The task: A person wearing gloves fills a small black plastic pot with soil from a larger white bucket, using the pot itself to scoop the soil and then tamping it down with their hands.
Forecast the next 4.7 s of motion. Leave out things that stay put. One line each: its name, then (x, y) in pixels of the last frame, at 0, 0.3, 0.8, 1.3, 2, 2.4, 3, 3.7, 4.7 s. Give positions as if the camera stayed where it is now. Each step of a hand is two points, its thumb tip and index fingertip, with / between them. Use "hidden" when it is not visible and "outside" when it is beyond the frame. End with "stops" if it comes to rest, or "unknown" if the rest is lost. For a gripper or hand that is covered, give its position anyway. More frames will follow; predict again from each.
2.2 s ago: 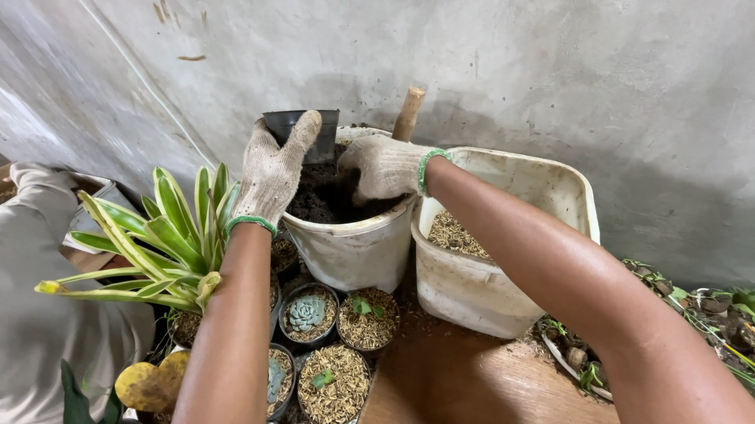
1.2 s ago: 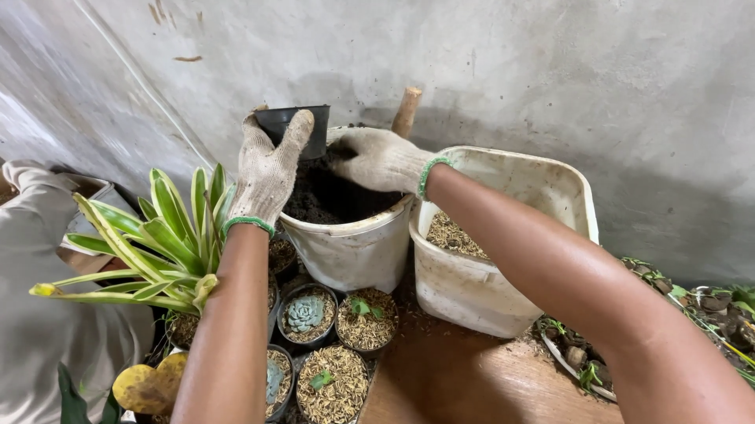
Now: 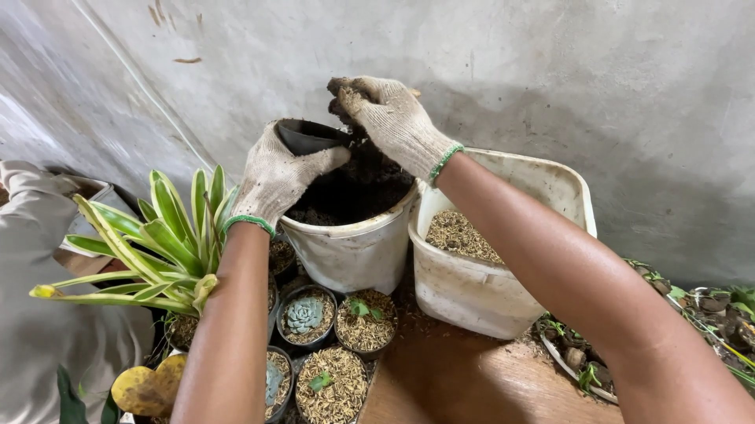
small black plastic pot: (311, 140) (304, 140) (295, 136) (293, 138) (296, 137) (294, 136) (294, 137) (324, 150) (324, 149)
left hand: (349, 155)/(329, 137) (338, 138)/(296, 136) (331, 128)/(290, 130) (327, 124)/(286, 128) (329, 127)/(290, 129) (328, 124)/(290, 128) (332, 126)/(293, 128) (355, 183)/(317, 118) (359, 180)/(323, 135)
right hand: (338, 92)/(330, 99) (360, 123)/(356, 131) (354, 191)/(356, 192) (352, 170)/(351, 171) (320, 192)/(330, 184) (329, 160)/(335, 150) (328, 184)/(336, 171) (342, 103)/(339, 101) (345, 114)/(335, 124)

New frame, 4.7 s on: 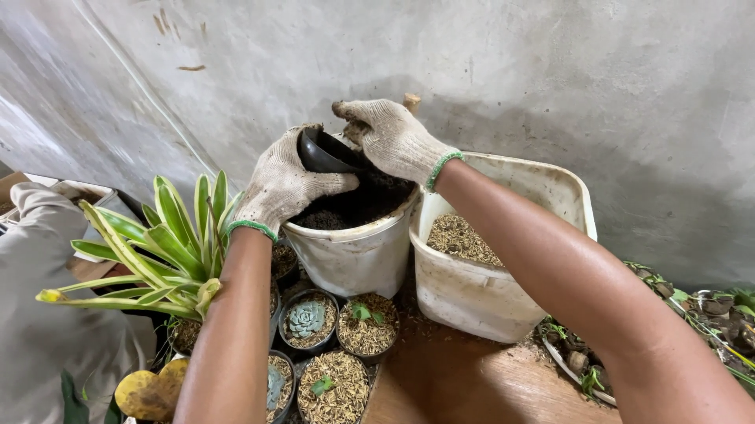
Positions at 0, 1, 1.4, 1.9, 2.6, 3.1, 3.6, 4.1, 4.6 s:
small black plastic pot: (327, 154) (322, 152) (319, 153) (319, 151) (321, 155) (287, 139) (287, 137) (307, 145) (305, 144)
left hand: (361, 185)/(326, 140) (360, 183)/(323, 131) (358, 182)/(323, 127) (352, 183)/(317, 130) (354, 189)/(323, 136) (328, 133)/(283, 120) (321, 137)/(274, 125) (346, 161)/(301, 144) (353, 157)/(319, 141)
right hand: (347, 119)/(337, 130) (351, 147)/(361, 153) (342, 141)/(360, 154) (352, 147)/(346, 147) (354, 155)/(353, 147) (341, 165)/(333, 159) (311, 228)/(306, 206) (350, 129)/(352, 121) (342, 120)/(338, 119)

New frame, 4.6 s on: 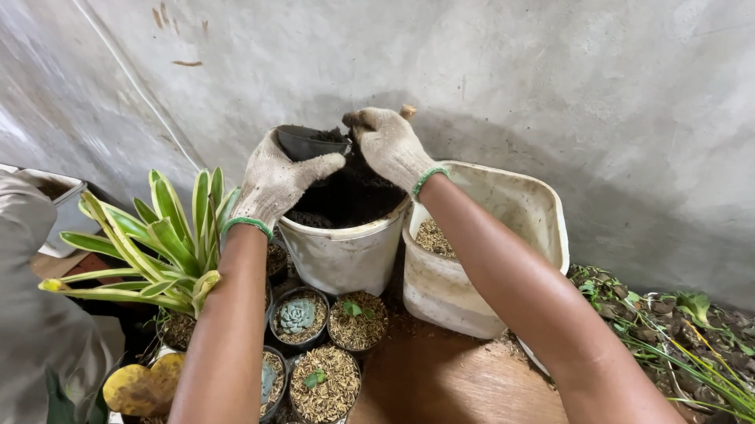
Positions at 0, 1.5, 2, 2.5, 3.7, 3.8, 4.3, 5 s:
left hand: (357, 161)/(322, 144) (328, 136)/(282, 123) (343, 142)/(297, 129) (363, 180)/(337, 151) (315, 128)/(278, 122) (340, 143)/(305, 131) (350, 174)/(313, 139) (345, 142)/(311, 138)
right hand: (344, 125)/(339, 124) (344, 150)/(342, 147) (323, 207)/(341, 188) (335, 113)/(333, 120) (343, 177)/(340, 171) (351, 146)/(342, 140) (319, 145)/(323, 150) (326, 227)/(332, 211)

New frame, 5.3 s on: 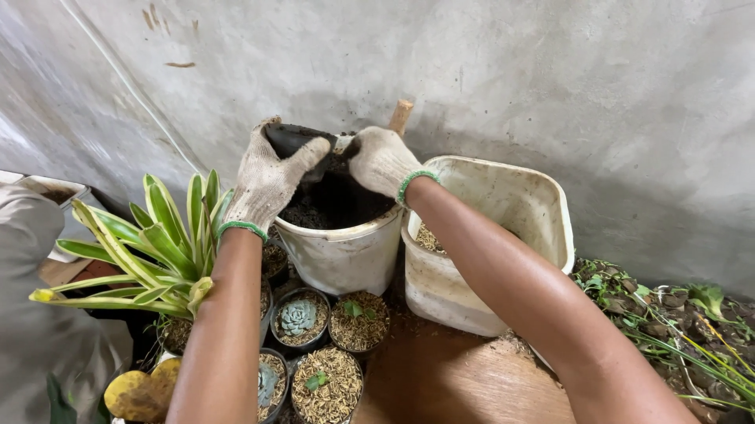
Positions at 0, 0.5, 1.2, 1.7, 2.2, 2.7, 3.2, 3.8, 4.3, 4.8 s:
left hand: (323, 138)/(281, 126) (354, 141)/(320, 136) (320, 133)/(289, 135) (334, 142)/(296, 129) (344, 164)/(323, 156) (334, 142)/(282, 122) (329, 139)/(294, 133) (339, 162)/(309, 150) (348, 151)/(317, 134) (324, 135)/(256, 112)
right hand: (345, 162)/(348, 171) (332, 141)/(323, 147) (315, 204)/(318, 194) (332, 207)/(341, 198) (325, 139)/(320, 141) (312, 206)/(321, 199) (332, 213)/(340, 197) (315, 147)/(319, 160) (307, 211)/(322, 202) (337, 156)/(336, 154)

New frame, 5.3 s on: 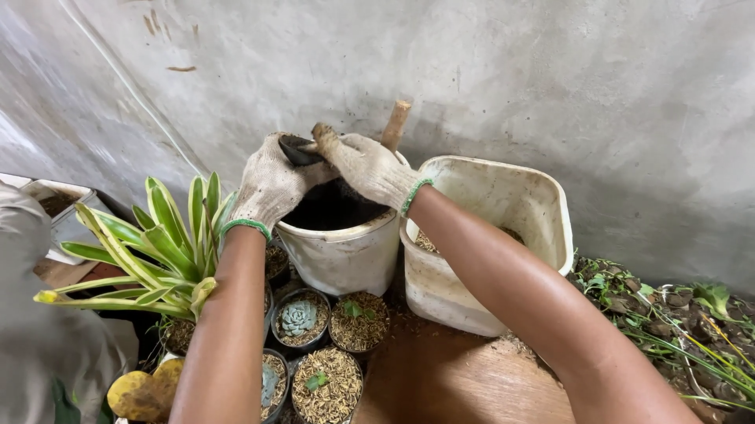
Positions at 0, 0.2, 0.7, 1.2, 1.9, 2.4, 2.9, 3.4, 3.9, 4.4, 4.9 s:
small black plastic pot: (300, 151) (292, 141) (291, 143) (298, 144) (284, 141) (291, 141) (298, 144) (296, 149) (284, 140) (285, 138) (307, 151)
left hand: (339, 164)/(314, 153) (320, 138)/(267, 122) (329, 149)/(296, 141) (345, 163)/(312, 145) (311, 129)/(267, 127) (333, 151)/(309, 140) (328, 147)/(286, 134) (336, 173)/(321, 165) (315, 146)/(290, 138) (312, 137)/(280, 136) (357, 177)/(333, 160)
right hand: (314, 135)/(312, 145) (310, 147)/(316, 147) (307, 227)/(317, 214) (334, 133)/(336, 140) (329, 150)/(327, 151) (306, 229)/(313, 211) (333, 143)/(337, 143) (307, 141)/(304, 135) (306, 197)/(316, 186) (322, 236)/(320, 222) (319, 121)/(325, 126)

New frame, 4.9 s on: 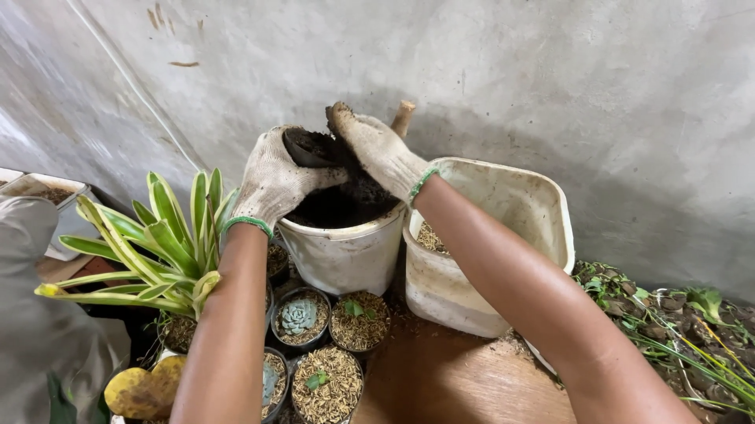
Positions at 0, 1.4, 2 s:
small black plastic pot: (310, 150) (296, 139) (311, 147)
left hand: (360, 177)/(336, 160) (326, 157)/(284, 134) (361, 170)/(336, 146)
right hand: (321, 121)/(326, 126) (320, 213)/(323, 195) (312, 117)/(310, 117)

